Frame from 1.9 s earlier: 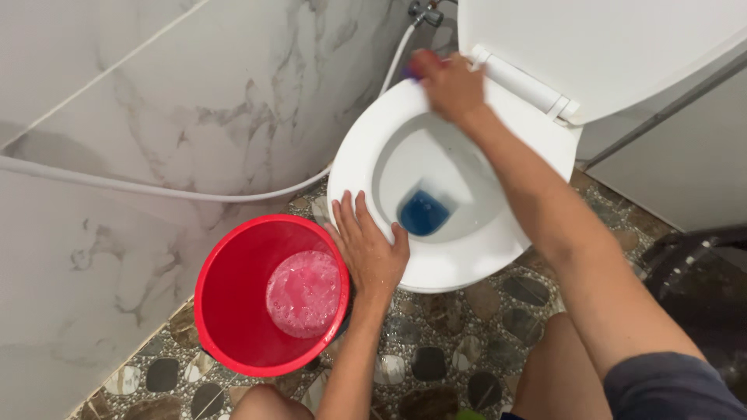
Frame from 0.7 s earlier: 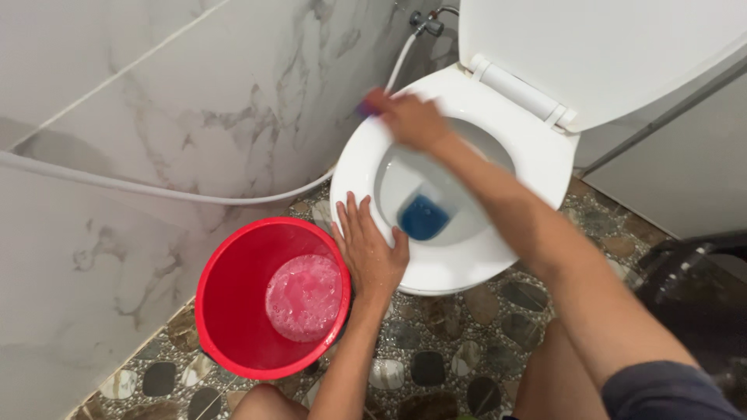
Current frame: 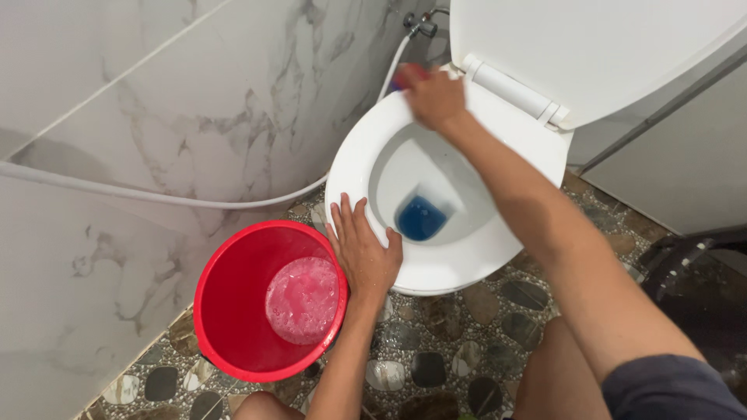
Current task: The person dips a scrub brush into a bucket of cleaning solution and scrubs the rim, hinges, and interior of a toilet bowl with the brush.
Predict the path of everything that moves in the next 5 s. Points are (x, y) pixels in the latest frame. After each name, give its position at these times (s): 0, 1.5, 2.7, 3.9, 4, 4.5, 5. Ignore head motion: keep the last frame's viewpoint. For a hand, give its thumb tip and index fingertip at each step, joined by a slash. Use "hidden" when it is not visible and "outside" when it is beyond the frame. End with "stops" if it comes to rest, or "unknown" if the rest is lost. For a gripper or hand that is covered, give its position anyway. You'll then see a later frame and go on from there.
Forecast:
red scrub brush with purple bristles: (411, 78) (445, 262) (454, 278) (504, 107) (480, 92) (444, 77) (419, 57)
left hand: (388, 230)/(359, 198) (371, 264)/(363, 247) (411, 256)/(409, 256) (412, 247)/(406, 247) stops
right hand: (406, 92)/(404, 62) (442, 283)/(427, 258) (448, 300)/(438, 268) (495, 128)/(500, 95) (475, 112)/(478, 81) (442, 97)/(443, 67) (416, 73)/(414, 44)

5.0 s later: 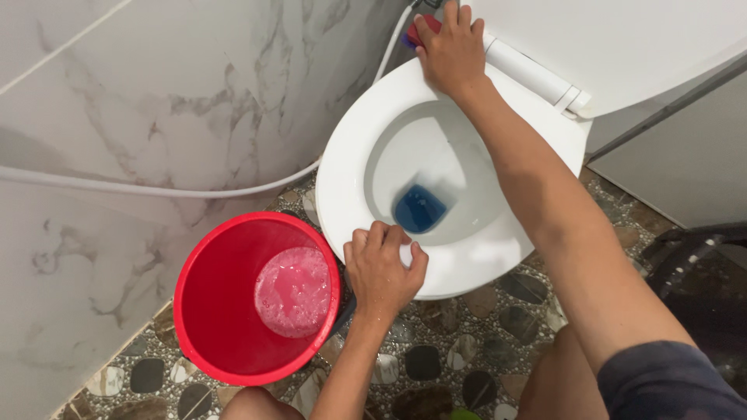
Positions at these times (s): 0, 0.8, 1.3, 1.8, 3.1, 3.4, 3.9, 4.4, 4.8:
red scrub brush with purple bristles: (425, 31) (457, 48) (535, 192) (340, 245) (330, 107) (444, 43) (405, 50) (546, 113) (520, 136)
left hand: (415, 246)/(404, 240) (416, 251)/(407, 250) (402, 251)/(407, 250) (311, 236)/(313, 230) (350, 186)/(334, 161) (351, 186)/(336, 154) stops
right hand: (421, 51)/(420, 16) (446, 63)/(453, 33) (529, 211)/(537, 174) (337, 268)/(324, 233) (334, 130)/(327, 109) (437, 61)/(441, 29) (403, 63)/(405, 37) (535, 131)/(548, 100) (511, 159)/(515, 123)

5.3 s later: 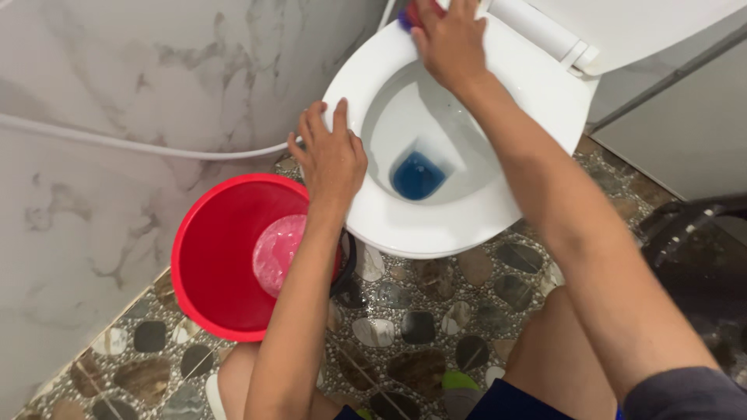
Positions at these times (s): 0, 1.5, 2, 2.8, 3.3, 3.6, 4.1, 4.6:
red scrub brush with purple bristles: (420, 14) (471, 231) (635, 122) outside outside (603, 66) (416, 239) (285, 115)
white toilet seat: (441, 132) (445, 132) (516, 57) outside (569, 25) stops
left hand: (353, 137)/(340, 103) (412, 255)/(414, 200) (470, 173)/(487, 128) (413, 206)/(410, 182) (411, 206)/(408, 183) (415, 195)/(412, 174) (362, 200)/(371, 188) (336, 203)/(301, 185)
right hand: (417, 34)/outside (452, 262)/(461, 204) unknown

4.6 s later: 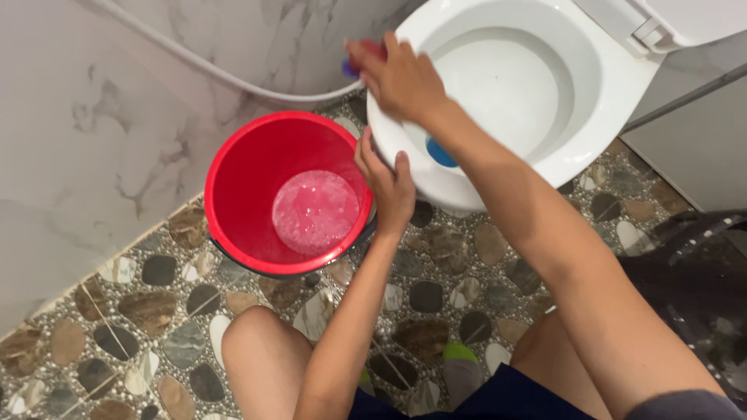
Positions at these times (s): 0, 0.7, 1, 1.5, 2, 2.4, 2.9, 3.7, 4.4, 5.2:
red scrub brush with purple bristles: (366, 58) (373, 24) (371, 138) (357, 99) (361, 56) (363, 90) (402, 137) (353, 211) (360, 213) (304, 212)
red plastic bucket: (289, 194) (289, 194) (289, 194) (289, 194) (289, 194) (289, 194) (289, 194) (324, 202) (328, 215) (294, 214)
left hand: (398, 156)/(365, 134) (424, 169)/(380, 140) (427, 172)/(381, 149) (422, 173)/(379, 151) (422, 175)/(380, 151) (427, 173)/(385, 150) (413, 187)/(392, 151) (242, 202)/(240, 190) (261, 214)/(258, 199) (217, 213)/(205, 190)
right hand: (364, 78)/(347, 43) (370, 44)/(356, 11) (381, 150)/(353, 131) (364, 126)/(340, 98) (356, 77)/(344, 54) (364, 111)/(345, 83) (398, 159)/(384, 127) (330, 204)/(344, 186) (341, 225)/(336, 214) (284, 195)/(282, 211)

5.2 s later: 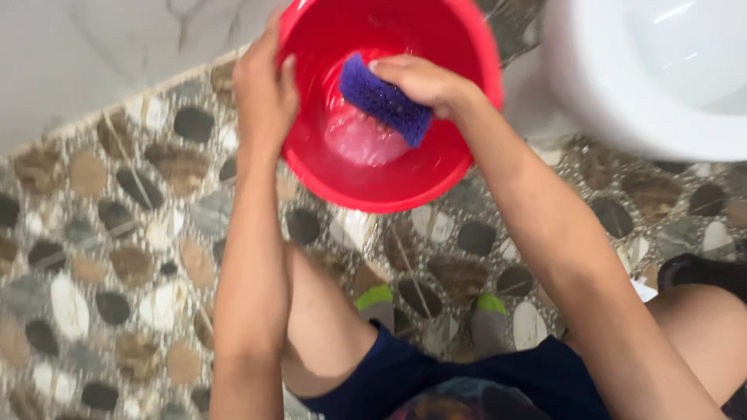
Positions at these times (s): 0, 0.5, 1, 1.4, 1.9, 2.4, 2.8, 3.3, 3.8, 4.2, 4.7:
red scrub brush with purple bristles: (385, 100) outside outside outside outside outside outside outside outside outside outside
red plastic bucket: (385, 99) (343, 79) (345, 78) (384, 41) stops
left hand: (285, 62)/(280, 21) (246, 60)/(232, 5) (251, 59)/(230, 9) (470, 12)/outside outside outside outside outside outside outside outside
right hand: (371, 69)/(358, 90) outside outside outside outside outside outside outside outside outside outside

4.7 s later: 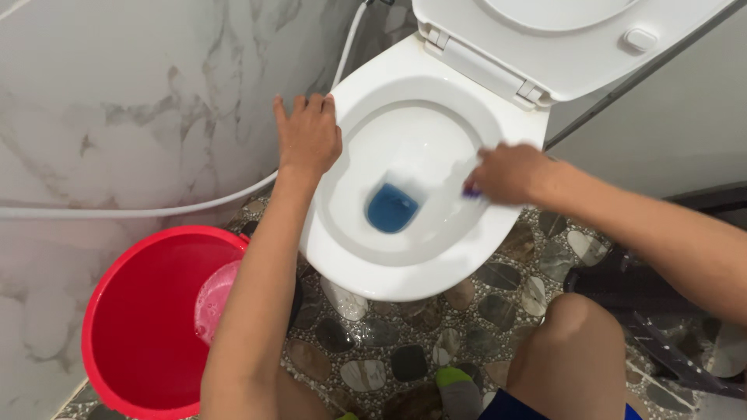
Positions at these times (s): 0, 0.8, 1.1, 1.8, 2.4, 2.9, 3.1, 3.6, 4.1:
red scrub brush with purple bristles: (479, 184) (413, 86) (372, 118) (379, 102) (387, 107) (347, 143) (373, 106) (339, 207) (440, 227)
left hand: (327, 125)/(325, 98) (319, 157)/(313, 137) (320, 159)/(317, 140) (320, 161)/(315, 139) (321, 165)/(314, 140) (320, 166)/(315, 142) (315, 172)/(315, 145) (314, 158)/(315, 144) (309, 160)/(307, 144)
right hand: (474, 193)/(472, 190) (403, 108)/(429, 84) (375, 122)/(387, 104) (367, 109)/(392, 85) (398, 91)/(407, 92) (365, 117)/(362, 129) (389, 83)/(386, 96) (332, 178)/(338, 187) (423, 239)/(440, 225)

